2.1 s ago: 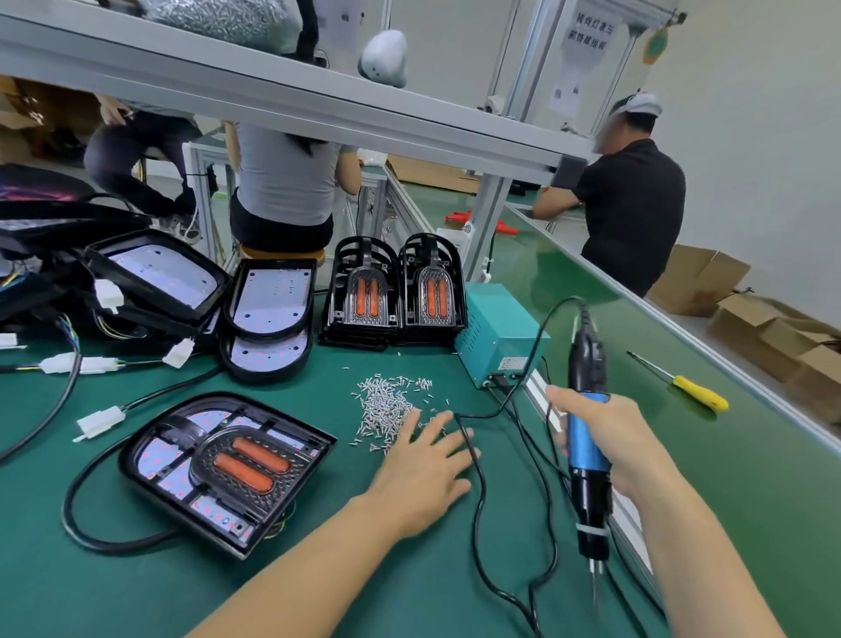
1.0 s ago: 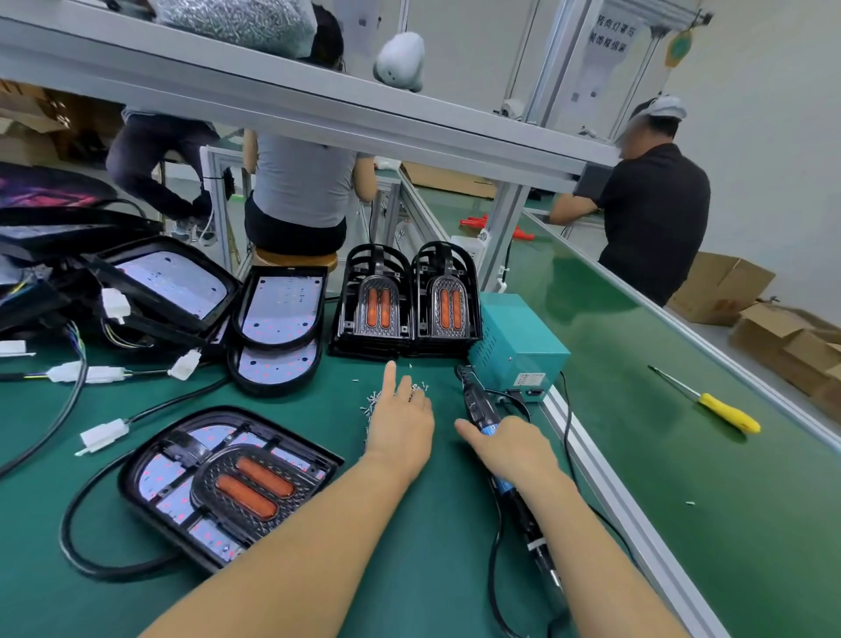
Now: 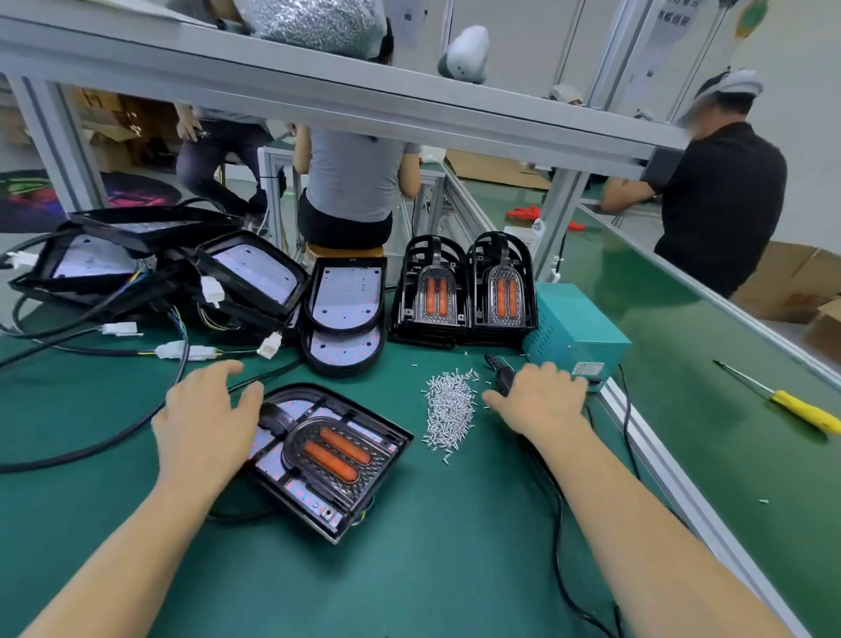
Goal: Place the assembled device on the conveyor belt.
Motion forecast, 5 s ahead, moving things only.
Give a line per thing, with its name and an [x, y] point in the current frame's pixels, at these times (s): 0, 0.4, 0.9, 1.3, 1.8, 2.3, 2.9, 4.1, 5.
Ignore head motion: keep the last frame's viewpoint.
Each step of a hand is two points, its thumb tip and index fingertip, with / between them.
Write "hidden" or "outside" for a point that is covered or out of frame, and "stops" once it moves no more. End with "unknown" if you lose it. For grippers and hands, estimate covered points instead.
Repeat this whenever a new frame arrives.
assembled black lamp with orange strips: [322, 456] [315, 459] [313, 471] [322, 441] [247, 426] [301, 414] [544, 343] [725, 410] [727, 419]
left hand: [252, 386]/[238, 370] [187, 467]/[170, 428] [178, 454]/[184, 457] [212, 398]/[229, 380] [240, 412]/[263, 387] [311, 389]/[323, 379] [494, 362]/[470, 301] [654, 461]/[688, 422] [631, 427]/[634, 395]
right hand: [480, 384]/[528, 372] [314, 444]/[361, 420] [314, 462]/[353, 436] [340, 449]/[359, 429] [333, 388]/[321, 390] [338, 421]/[350, 366] [555, 353]/[556, 331] [739, 419]/[750, 448] [706, 370]/[746, 376]

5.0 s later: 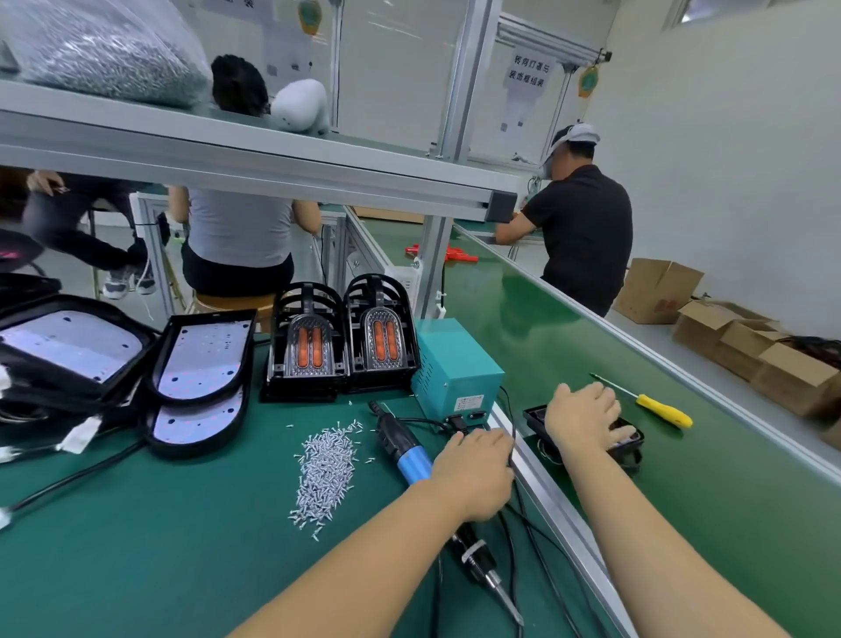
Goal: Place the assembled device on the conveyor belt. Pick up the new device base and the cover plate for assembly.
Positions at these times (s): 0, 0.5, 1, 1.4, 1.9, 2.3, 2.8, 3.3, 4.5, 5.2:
black base with white LED board, short cable: [72, 346] [72, 346] [72, 346] [84, 348] [95, 347] [194, 389] [197, 399] [180, 375] hidden [179, 361]
black base with white LED board, long cable: outside outside outside outside outside outside outside outside [133, 351] [162, 579]
left hand: [505, 459]/[508, 425] [295, 422]/[308, 388] [80, 426]/[102, 384] [23, 386]/[55, 381] outside/[43, 425] outside [0, 337]/[3, 334] outside [127, 449]/[119, 424] outside/[11, 489]
right hand: [570, 390]/[604, 390] [330, 385]/[348, 355] [187, 462]/[208, 421] [155, 454]/[171, 411] [131, 371]/[114, 379] [170, 418]/[159, 396] [185, 433]/[171, 428] [190, 394]/[177, 380] [152, 375]/[160, 373] [154, 531]/[136, 531]

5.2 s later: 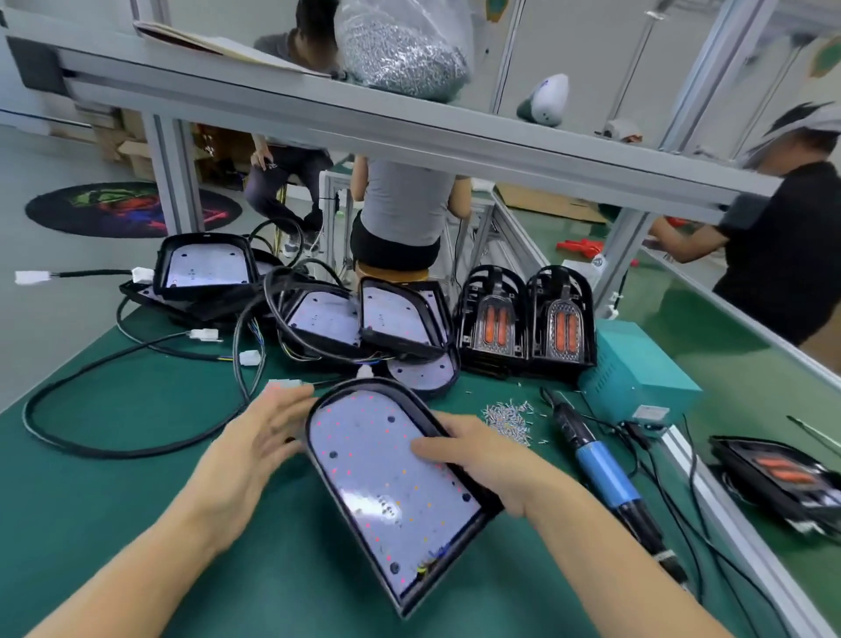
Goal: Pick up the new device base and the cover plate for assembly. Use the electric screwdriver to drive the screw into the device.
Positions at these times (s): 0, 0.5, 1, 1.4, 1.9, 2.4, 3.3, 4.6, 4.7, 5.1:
black base with white LED board, long cable: [394, 487] [374, 496] [375, 493] [378, 496] [381, 492] [382, 500] [394, 508] stops
black cover plate with orange strips: [493, 318] [493, 318] [495, 313] [492, 314] [468, 322] [388, 513] [427, 533] stops
left hand: [291, 392]/[325, 389] [328, 451]/[335, 422] [328, 447]/[333, 420] [331, 449]/[336, 419] [321, 442]/[338, 427] [320, 416]/[353, 415] [333, 427]/[342, 430] [469, 450]/[480, 450] [473, 451]/[482, 452] [491, 450]/[502, 457]
right hand: [407, 447]/[397, 443] [400, 420]/[407, 439] [485, 332]/[517, 325] [470, 333]/[517, 314] [453, 359]/[468, 317] [407, 560]/[423, 471] [532, 455]/[534, 427] [577, 478]/[609, 467] [573, 481]/[610, 465] [571, 478]/[603, 464]

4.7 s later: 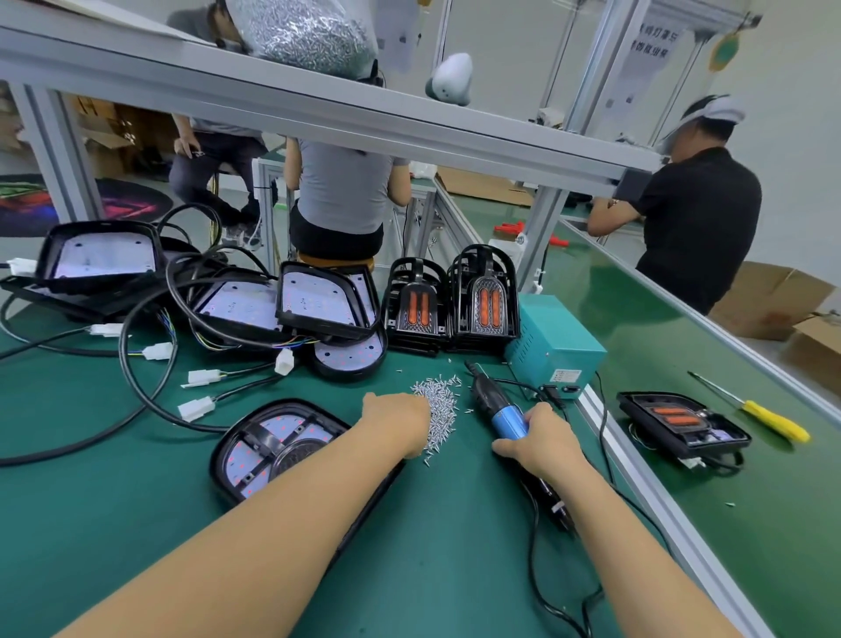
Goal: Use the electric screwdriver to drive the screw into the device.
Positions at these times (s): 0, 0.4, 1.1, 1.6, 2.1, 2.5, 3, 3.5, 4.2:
blue and black electric screwdriver: [519, 434] [522, 434] [516, 328] [506, 335] [507, 343] [508, 343] [501, 343] [503, 357] [464, 393]
black base with white LED board, long cable: [296, 474] [296, 474] [296, 474] [296, 474] [296, 474] [296, 474] [296, 474] [296, 474] [315, 483]
small silver screw: hidden hidden [350, 398] [352, 407] [353, 411] [351, 410] [346, 411] [353, 410] [368, 462]
left hand: [398, 425]/[406, 425] [415, 422]/[425, 427] [345, 410]/[353, 396] [347, 422]/[357, 411] [348, 422]/[358, 411] [352, 425]/[362, 415] [345, 423]/[352, 411] [353, 421]/[358, 404] [244, 435]/[218, 457]
right hand: [494, 444]/[528, 425] [492, 441]/[522, 426] [510, 285]/[528, 276] [537, 282]/[546, 280] [541, 288]/[550, 285] [537, 286]/[546, 284] [532, 285]/[540, 281] [532, 307]/[540, 299] [481, 352]/[499, 331]

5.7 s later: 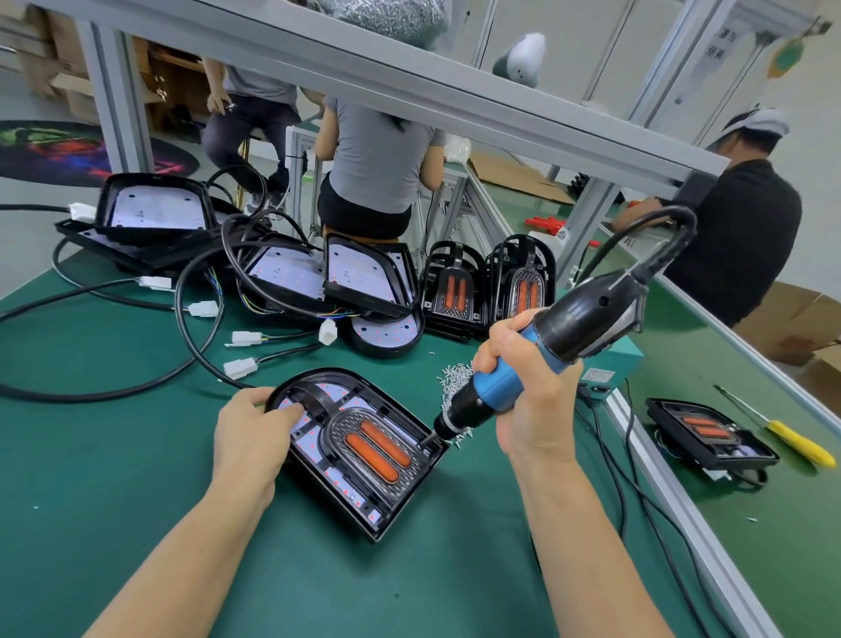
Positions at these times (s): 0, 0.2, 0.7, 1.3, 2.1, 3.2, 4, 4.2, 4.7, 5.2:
blue and black electric screwdriver: [513, 375] [505, 376] [571, 381] [640, 401] [651, 408] [572, 352] [565, 352] [554, 357] [480, 352] [397, 355]
black base with white LED board, long cable: [355, 450] [355, 449] [353, 452] [350, 455] [350, 455] [350, 455] [350, 455] [350, 455] [350, 455] [333, 456]
small silver screw: hidden hidden hidden hidden hidden [377, 403] [375, 405] [369, 407] [320, 418] [285, 433]
left hand: [299, 409]/[291, 392] [299, 408]/[292, 392] [284, 406]/[275, 387] [460, 392]/[465, 398] [440, 409]/[454, 405] [377, 419]/[367, 394] [374, 414]/[370, 402] [363, 414]/[363, 406] [264, 381]/[247, 397] [279, 400]/[248, 422]
right hand: [486, 336]/[508, 338] [475, 345]/[500, 329] [557, 339]/[582, 323] [641, 355]/[669, 346] [650, 365]/[676, 356] [589, 297]/[600, 286] [578, 299]/[587, 286] [566, 306]/[575, 294] [475, 306]/[495, 289] [385, 312]/[403, 296]

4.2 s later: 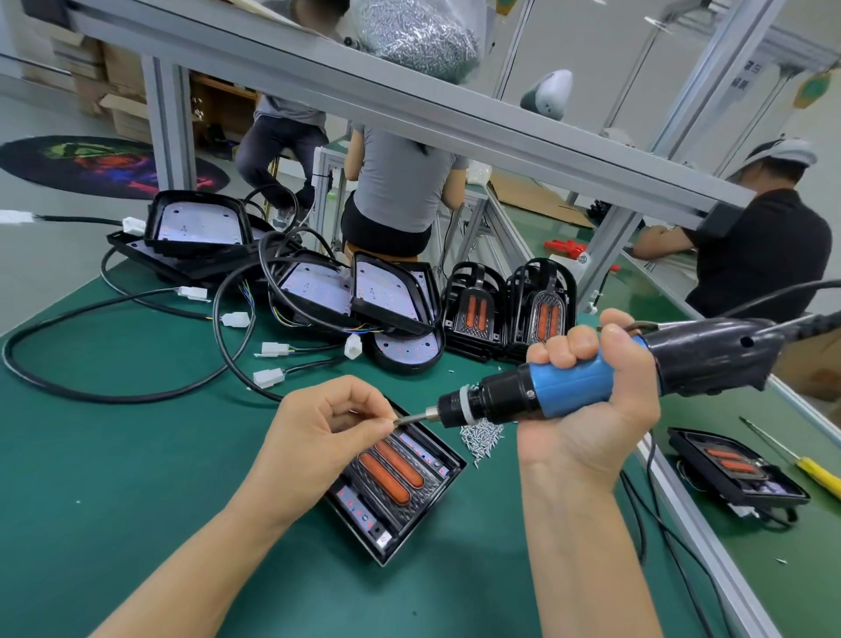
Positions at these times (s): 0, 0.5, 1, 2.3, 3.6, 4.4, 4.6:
blue and black electric screwdriver: [581, 381] [507, 373] [426, 373] [385, 375] [648, 423] [663, 434] [669, 427]
black base with white LED board, long cable: [377, 474] [377, 474] [357, 469] [362, 468] [377, 459] stops
small silver screw: [396, 422] [350, 430] [316, 444] [300, 452] hidden hidden hidden
left hand: [389, 428]/[391, 421] [292, 391]/[275, 406] [304, 411]/[274, 431] [303, 417]/[281, 430] [477, 414]/[488, 417] [484, 442]/[485, 445] [485, 414]/[494, 410]
right hand: [593, 333]/[602, 321] [504, 328]/[523, 313] [415, 331]/[434, 316] [364, 338]/[376, 336] [650, 375]/[670, 376] [663, 382]/[683, 381] [671, 377]/[691, 377]

